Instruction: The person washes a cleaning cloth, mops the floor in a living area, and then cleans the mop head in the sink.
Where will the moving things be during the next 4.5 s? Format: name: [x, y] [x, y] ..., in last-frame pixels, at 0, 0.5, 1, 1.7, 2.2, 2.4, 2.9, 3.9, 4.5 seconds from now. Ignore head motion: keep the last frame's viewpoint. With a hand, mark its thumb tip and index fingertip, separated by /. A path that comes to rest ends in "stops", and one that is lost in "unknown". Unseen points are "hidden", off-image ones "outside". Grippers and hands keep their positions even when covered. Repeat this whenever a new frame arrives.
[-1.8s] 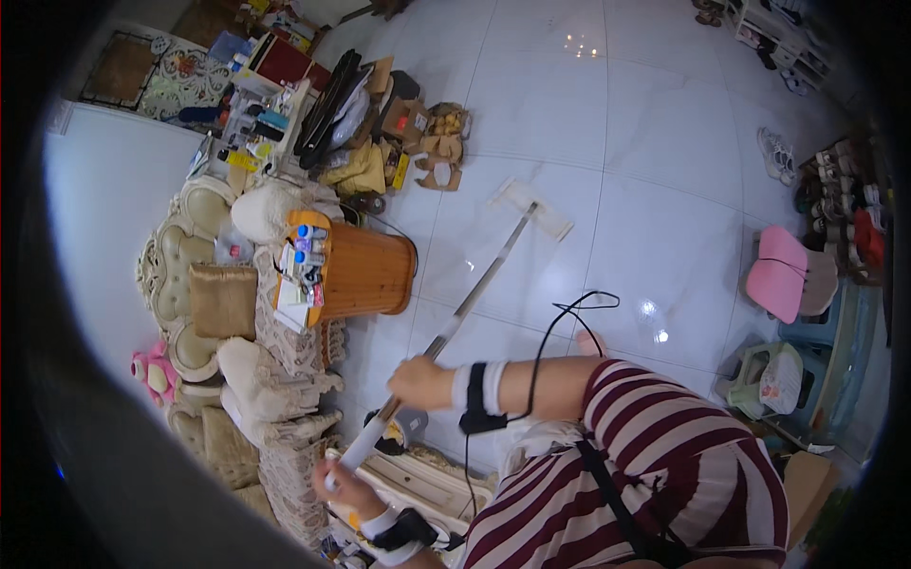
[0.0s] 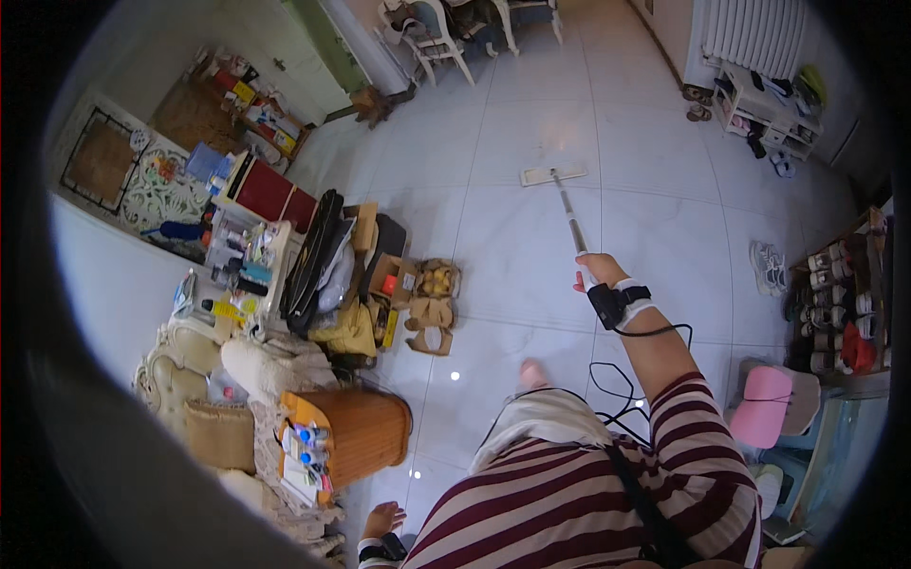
flat mop with metal pole: [571, 216] [621, 216] [668, 203] [692, 138] [666, 95] [633, 84] [672, 104] [735, 205] [776, 164]
left hand: [390, 506]/[395, 505] [407, 326]/[408, 329] [480, 275]/[481, 280] [508, 230]/[508, 238] [541, 206]/[541, 211] [559, 209]/[557, 220] [563, 182]/[559, 193] [602, 145]/[595, 150] [607, 156]/[600, 163]
right hand: [583, 259]/[581, 262] [665, 299]/[666, 291] [718, 303]/[714, 303] [757, 186]/[755, 181] [725, 123]/[721, 114] [673, 109]/[676, 110] [726, 133]/[730, 135] [735, 317]/[740, 334] [846, 228]/[848, 225]

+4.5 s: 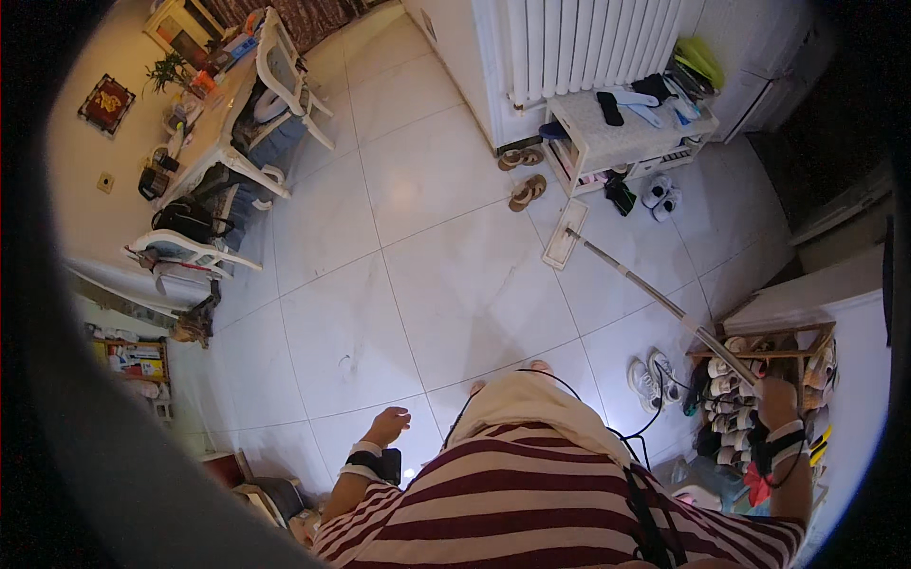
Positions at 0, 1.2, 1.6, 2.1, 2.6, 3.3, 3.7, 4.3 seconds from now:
flat mop with metal pole: [658, 296] [523, 256] [423, 249] [372, 225] [308, 266] [363, 233] [406, 303] [342, 316]
left hand: [406, 418]/[404, 416] [429, 453]/[426, 452] [427, 470]/[427, 469] [389, 444]/[393, 440] [465, 479]/[471, 478] [503, 430]/[508, 430] [504, 452]/[506, 452] [573, 457]/[575, 455]
right hand: [760, 401]/[765, 395] [646, 270]/[644, 265] [534, 237]/[528, 233] [465, 178]/[460, 175] [369, 218]/[367, 219] [440, 130]/[431, 134] [523, 177]/[518, 174] [411, 281]/[414, 274]

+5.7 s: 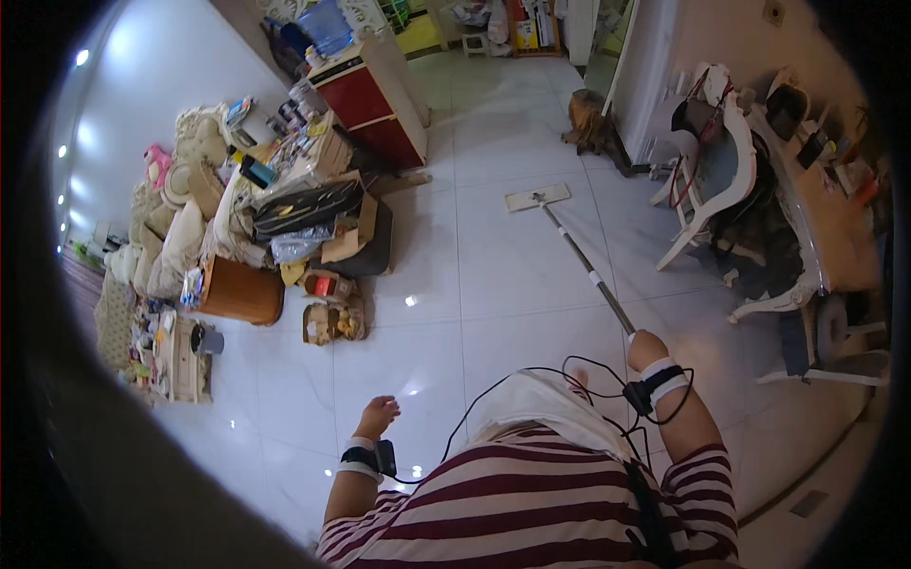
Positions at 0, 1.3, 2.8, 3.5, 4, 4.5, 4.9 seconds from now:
flat mop with metal pole: [592, 272] [514, 84] [430, 24] [397, 17] [385, 19] [390, 17] [399, 4]
left hand: [392, 406]/[394, 404] [393, 213]/[393, 219] [411, 51]/[412, 58] [390, 19]/[388, 26] [371, 18]/[367, 21] [367, 17]/[367, 17] [378, 4]/[380, 3]
right hand: [631, 352]/[634, 347] [559, 107]/[556, 108] [446, 31]/[449, 33] [392, 24]/[393, 33] [382, 37]/[380, 37] [385, 33]/[384, 33] [396, 18]/[395, 18]

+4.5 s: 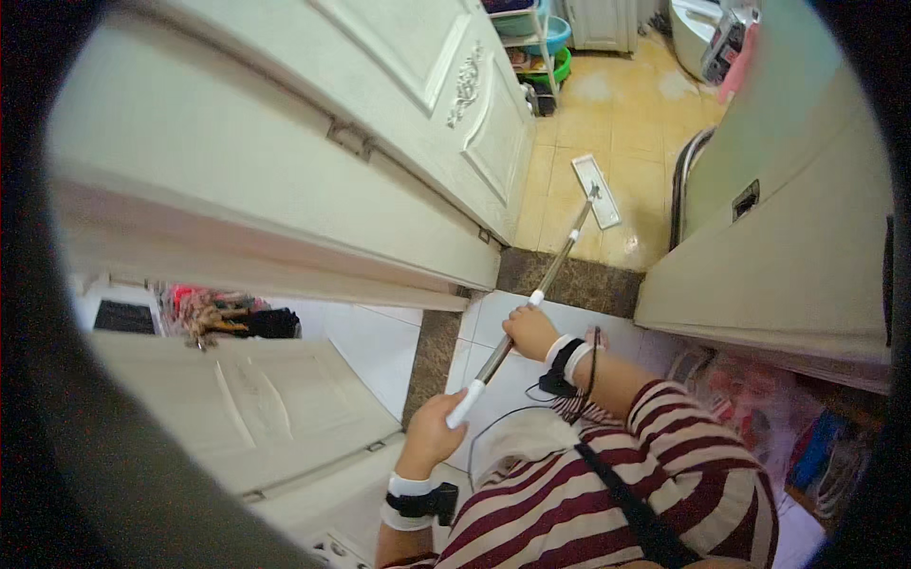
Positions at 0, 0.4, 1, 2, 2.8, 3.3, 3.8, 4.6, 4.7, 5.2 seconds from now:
flat mop with metal pole: [541, 290] [580, 180] [631, 63] [684, 12] outside outside outside outside stops
left hand: [462, 419]/[461, 387] [511, 271]/[517, 244] [581, 71]/[590, 63] outside outside outside outside unknown
right hand: [512, 338]/[511, 332] [556, 228]/[552, 224] [607, 94]/[606, 88] [667, 32]/[669, 25] outside outside outside outside outside outside

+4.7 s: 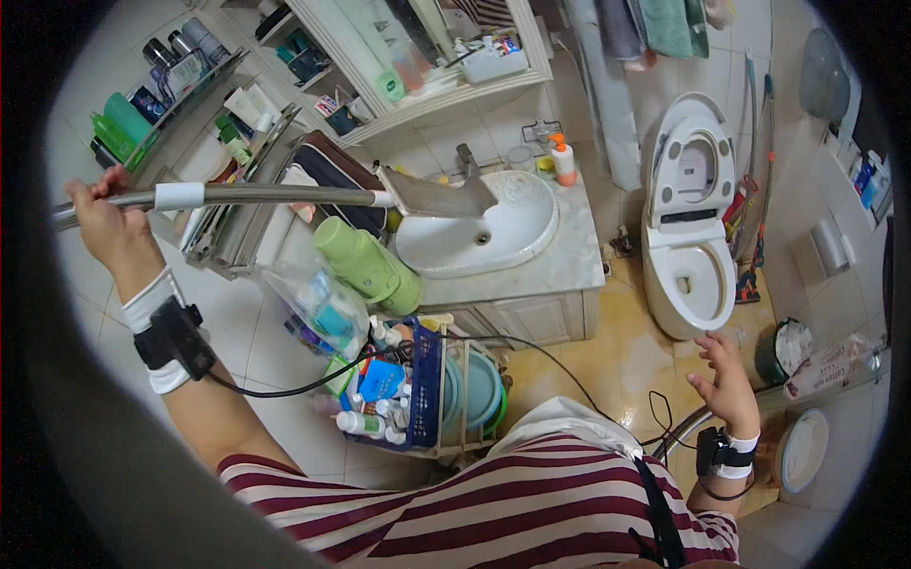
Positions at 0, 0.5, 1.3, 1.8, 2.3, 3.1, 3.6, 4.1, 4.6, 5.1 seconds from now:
flat mop with metal pole: [242, 193] [245, 189] [337, 277] hidden hidden [385, 195] [390, 216] [383, 239] [380, 272] [388, 273]
left hand: [77, 182]/[93, 185] [113, 166]/[132, 177] unknown
right hand: [692, 382]/[700, 343] [549, 311]/[548, 285] [451, 221]/[442, 183] [511, 246]/[507, 237] [485, 267]/[485, 263] [481, 188]/[482, 193] [481, 180]/[476, 182] [480, 221]/[483, 223] [513, 244]/[516, 239] [533, 236]/[536, 231]

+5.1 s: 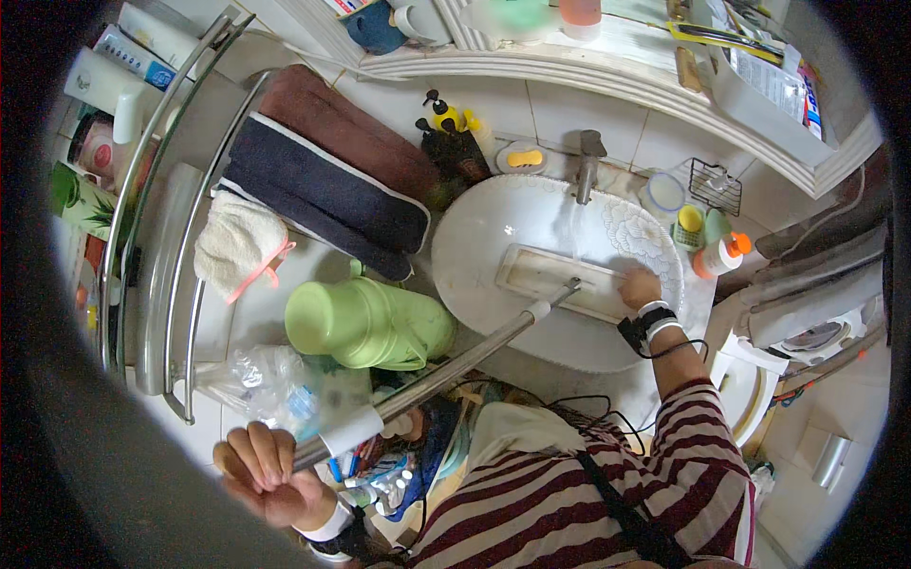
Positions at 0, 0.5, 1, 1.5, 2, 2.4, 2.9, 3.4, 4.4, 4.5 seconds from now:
flat mop with metal pole: [413, 394] [427, 409] [414, 408] [420, 402] [429, 395] [426, 394] [412, 406] [416, 414] [412, 400] [416, 391]
white plastic scraper brush: hidden hidden hidden hidden hidden hidden hidden [585, 151] [568, 157] [569, 154]
left hand: [214, 484]/[244, 486] [243, 518]/[275, 517] [229, 513]/[252, 512] unknown
right hand: [620, 290]/[626, 280] [619, 285]/[625, 279] [597, 317]/[605, 298] [582, 247]/[581, 247] [574, 245]/[577, 233] [711, 170]/[715, 165] [739, 175]/[740, 173] [613, 184]/[623, 178] [600, 178]/[605, 162] [600, 174]/[604, 159]

